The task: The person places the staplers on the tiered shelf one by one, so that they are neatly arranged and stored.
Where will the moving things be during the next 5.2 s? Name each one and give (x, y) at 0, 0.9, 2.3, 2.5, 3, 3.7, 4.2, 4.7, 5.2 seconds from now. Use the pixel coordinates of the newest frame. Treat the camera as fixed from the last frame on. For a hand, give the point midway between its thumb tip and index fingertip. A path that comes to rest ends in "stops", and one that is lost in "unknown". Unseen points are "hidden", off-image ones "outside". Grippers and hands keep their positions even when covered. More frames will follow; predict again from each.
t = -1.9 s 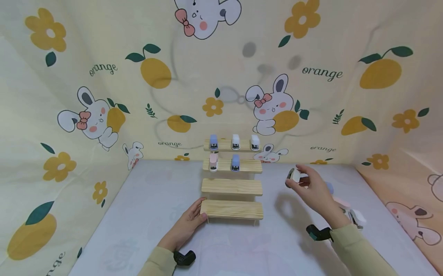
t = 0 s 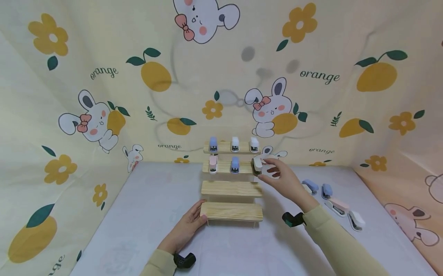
pale green mini stapler: (306, 189) (306, 189) (303, 192) (303, 193) (304, 192) (298, 196) (288, 189) (268, 189) (238, 191)
right hand: (265, 168) (297, 182) (302, 189) (302, 190) (303, 190) (299, 194) (290, 186) (271, 188) (240, 190)

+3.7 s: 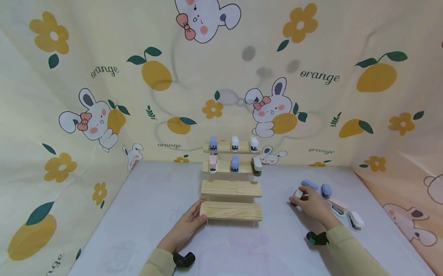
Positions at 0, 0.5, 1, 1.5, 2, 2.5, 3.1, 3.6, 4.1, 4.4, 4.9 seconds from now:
pale green mini stapler: (298, 196) (287, 189) (268, 189) (238, 190) (216, 185) (212, 185) stops
right hand: (298, 194) (290, 186) (271, 188) (240, 189) (218, 185) (215, 186) (222, 191) (261, 191) (309, 191) (334, 195) (353, 208)

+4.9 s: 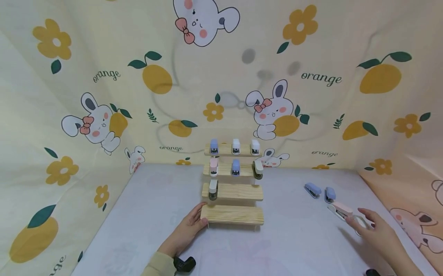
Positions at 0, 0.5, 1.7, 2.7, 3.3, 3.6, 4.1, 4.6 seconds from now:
white mini stapler: (361, 222) (359, 223) (353, 221) (301, 210) (270, 201) (255, 196) (239, 188) (236, 189)
right hand: (358, 213) (355, 218) (355, 214) (300, 206) (270, 198) (256, 193) (239, 187) (236, 187)

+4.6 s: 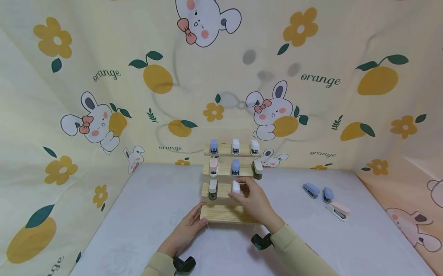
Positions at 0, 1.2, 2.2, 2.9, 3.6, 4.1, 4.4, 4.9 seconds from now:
pink mini stapler: (338, 211) (338, 211) (339, 207) (336, 207) (322, 209) (305, 202) (295, 201) (275, 195)
right hand: (236, 187) (306, 194) (337, 200) (334, 204) (325, 203) (307, 197) (297, 197) (276, 192)

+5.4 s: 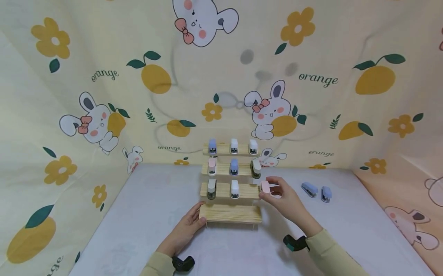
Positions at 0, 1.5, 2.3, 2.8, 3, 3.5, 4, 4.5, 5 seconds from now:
blue mini stapler: (309, 189) (309, 189) (309, 189) (307, 188) (308, 189) (307, 189) (301, 197) (284, 209) (266, 214)
right hand: (266, 186) (287, 188) (306, 185) (307, 185) (309, 186) (310, 186) (304, 194) (287, 206) (271, 215)

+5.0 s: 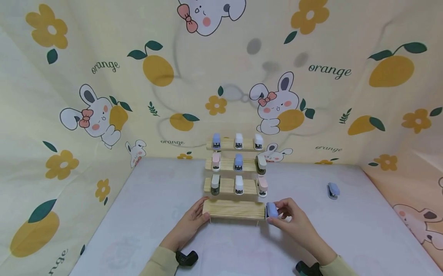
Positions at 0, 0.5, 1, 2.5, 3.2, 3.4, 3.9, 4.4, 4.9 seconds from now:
blue mini stapler: (271, 212) (260, 213) (238, 211) (215, 207) stops
right hand: (276, 213) (265, 217) (244, 217) (221, 209) (281, 211) (298, 205) (322, 189) (333, 179) unknown

